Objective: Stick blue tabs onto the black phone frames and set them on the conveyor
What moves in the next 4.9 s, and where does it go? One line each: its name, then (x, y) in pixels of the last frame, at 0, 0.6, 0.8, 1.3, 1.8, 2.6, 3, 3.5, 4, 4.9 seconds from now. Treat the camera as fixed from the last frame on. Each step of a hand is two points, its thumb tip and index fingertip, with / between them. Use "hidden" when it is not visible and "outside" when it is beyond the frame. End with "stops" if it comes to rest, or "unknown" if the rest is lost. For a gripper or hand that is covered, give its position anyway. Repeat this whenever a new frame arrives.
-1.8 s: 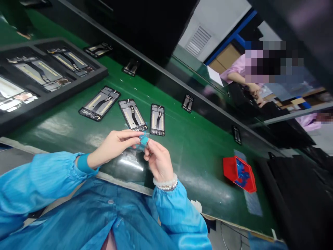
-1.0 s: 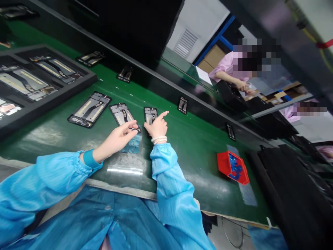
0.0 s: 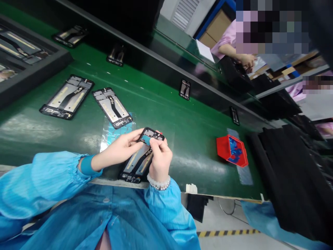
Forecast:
black phone frame: (142, 156) (142, 156) (141, 156) (141, 157) (141, 156) (145, 155) (144, 157) (138, 158) (137, 158) (133, 166)
left hand: (147, 143)/(151, 130) (146, 143)/(150, 131) (146, 138)/(149, 133) (144, 138)/(146, 135) (144, 139)/(145, 134) (141, 138)/(145, 125) (143, 147)/(149, 126) (143, 146)/(147, 127) (142, 145)/(146, 126) (139, 151)/(147, 129)
right hand: (151, 140)/(149, 144) (151, 139)/(148, 144) (150, 140)/(147, 144) (148, 141)/(147, 143) (149, 140)/(147, 142) (150, 140)/(160, 132) (150, 140)/(159, 133) (147, 142)/(145, 141) (146, 141)/(143, 140) (146, 148)/(142, 143)

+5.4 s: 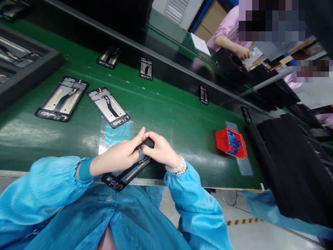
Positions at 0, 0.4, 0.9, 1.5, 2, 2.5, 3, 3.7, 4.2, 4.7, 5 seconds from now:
black phone frame: (130, 165) (132, 160) (139, 152) (145, 145) (140, 152) (146, 145) (143, 136) (189, 88) (170, 88) stops
clear plastic sheet of blue tabs: (115, 138) (115, 138) (115, 138) (115, 138) (115, 138) (115, 138) (115, 138) (115, 138) (116, 152) (112, 151) (118, 149)
left hand: (138, 149)/(144, 128) (139, 144)/(141, 123) (139, 140)/(139, 121) (137, 129)/(138, 122) (138, 136)/(139, 124) (139, 136)/(140, 123) (137, 132)/(138, 120) (134, 128)/(137, 118) (111, 151)/(114, 130) (115, 151)/(115, 130) (125, 148)/(127, 130)
right hand: (145, 147)/(140, 143) (145, 143)/(142, 141) (171, 145)/(168, 146) (224, 135)/(221, 136) (147, 136)/(153, 128) (148, 133)/(156, 123) (148, 140)/(155, 123) (193, 82)/(192, 83) (145, 130)/(144, 132) (127, 144)/(126, 131) (134, 139)/(130, 133)

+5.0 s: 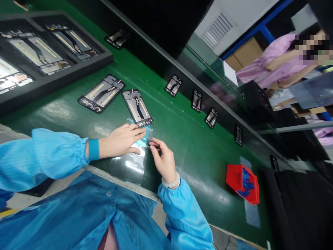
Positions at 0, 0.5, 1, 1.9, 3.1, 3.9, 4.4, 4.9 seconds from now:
black phone frame: (197, 101) (197, 101) (197, 101) (197, 101) (159, 157) (153, 162) stops
small blue tab: hidden (143, 138) (154, 142) (158, 139) (181, 156) (162, 147) stops
clear plastic sheet of blue tabs: (133, 151) (132, 155) (137, 151) (140, 152) (136, 135) stops
left hand: (139, 152)/(145, 135) (143, 140)/(142, 137) (154, 140)/(154, 139) (163, 135)/(160, 136) (159, 144)/(162, 133) (159, 146)/(165, 138) (159, 147)/(166, 139) (162, 147)/(165, 142)
right hand: (151, 147)/(149, 139) (146, 140)/(145, 137) (155, 142)/(154, 144) (159, 143)/(158, 146) (178, 162)/(178, 159) (166, 147)/(164, 153) stops

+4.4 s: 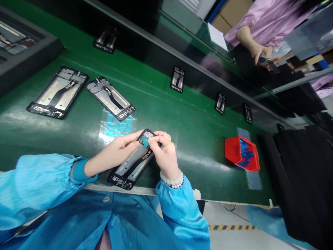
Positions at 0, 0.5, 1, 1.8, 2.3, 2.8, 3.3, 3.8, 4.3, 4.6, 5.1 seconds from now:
black phone frame: (135, 160) (136, 162) (140, 162) (144, 163) (142, 165) (138, 168) (134, 169) (135, 169) (137, 167) (137, 159) (144, 159)
left hand: (141, 142)/(148, 130) (144, 141)/(148, 134) (145, 139)/(146, 136) (147, 141)/(146, 135) (141, 140)/(143, 131) (145, 146)/(149, 129) (142, 147)/(147, 130) (142, 146)/(147, 130) (143, 145)/(146, 128) (142, 137)/(146, 126) (141, 133)/(140, 121)
right hand: (150, 139)/(149, 146) (149, 140)/(149, 147) (150, 140)/(149, 146) (150, 141)/(151, 148) (148, 145)/(158, 129) (154, 143)/(154, 132) (146, 142)/(144, 144) (146, 142)/(144, 141) (152, 142)/(148, 144) (252, 153)/(252, 154) (180, 151)/(174, 142)

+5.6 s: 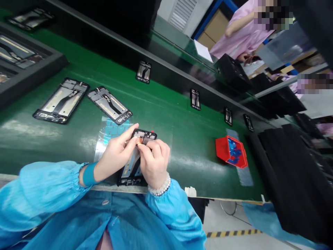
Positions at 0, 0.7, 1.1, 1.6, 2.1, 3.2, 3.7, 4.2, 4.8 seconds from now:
black phone frame: (135, 159) (138, 152) (138, 147) (186, 80) (181, 93) stops
black phone frame: (195, 99) (195, 99) (195, 99) (195, 99) hidden (151, 131) (151, 131) (159, 141) (138, 158)
small blue tab: hidden hidden hidden hidden hidden (113, 132) (132, 137) (181, 128) (146, 144)
clear plastic sheet of blue tabs: (109, 138) (109, 138) (109, 138) (109, 138) (109, 138) (108, 149) (109, 149) (110, 141) (110, 141)
left hand: (138, 139)/(137, 126) (136, 133)/(136, 122) (133, 127)/(131, 121) (134, 131)/(136, 120) (119, 116)/(123, 112) (116, 140)/(115, 134) (128, 136)/(133, 133) (138, 137)/(139, 128) (143, 142)/(143, 128)
right hand: (142, 147)/(139, 145) (150, 153)/(153, 141) (148, 156)/(142, 151) (187, 94)/(189, 94) unknown

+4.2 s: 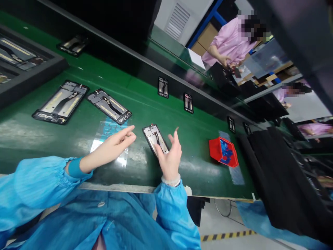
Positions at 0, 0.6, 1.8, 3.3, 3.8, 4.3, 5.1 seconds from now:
black phone frame: (156, 142) (136, 157) (139, 156) (137, 157) (137, 158) (133, 160) (133, 160)
small blue tab: (177, 129) (144, 144) (141, 141) (141, 143) (138, 143) (139, 144) (139, 140)
left hand: (137, 137)/(137, 129) (141, 142)/(141, 129) (140, 144)/(144, 131) (139, 140)/(140, 133) (138, 142)/(138, 133) (138, 144)/(142, 128) (137, 149)/(140, 128)
right hand: (156, 145)/(166, 136) (151, 143)/(148, 147) (146, 141)/(143, 143) (144, 141)/(143, 143) (142, 142)/(158, 135) (141, 143)/(150, 137) (143, 146)/(138, 142)

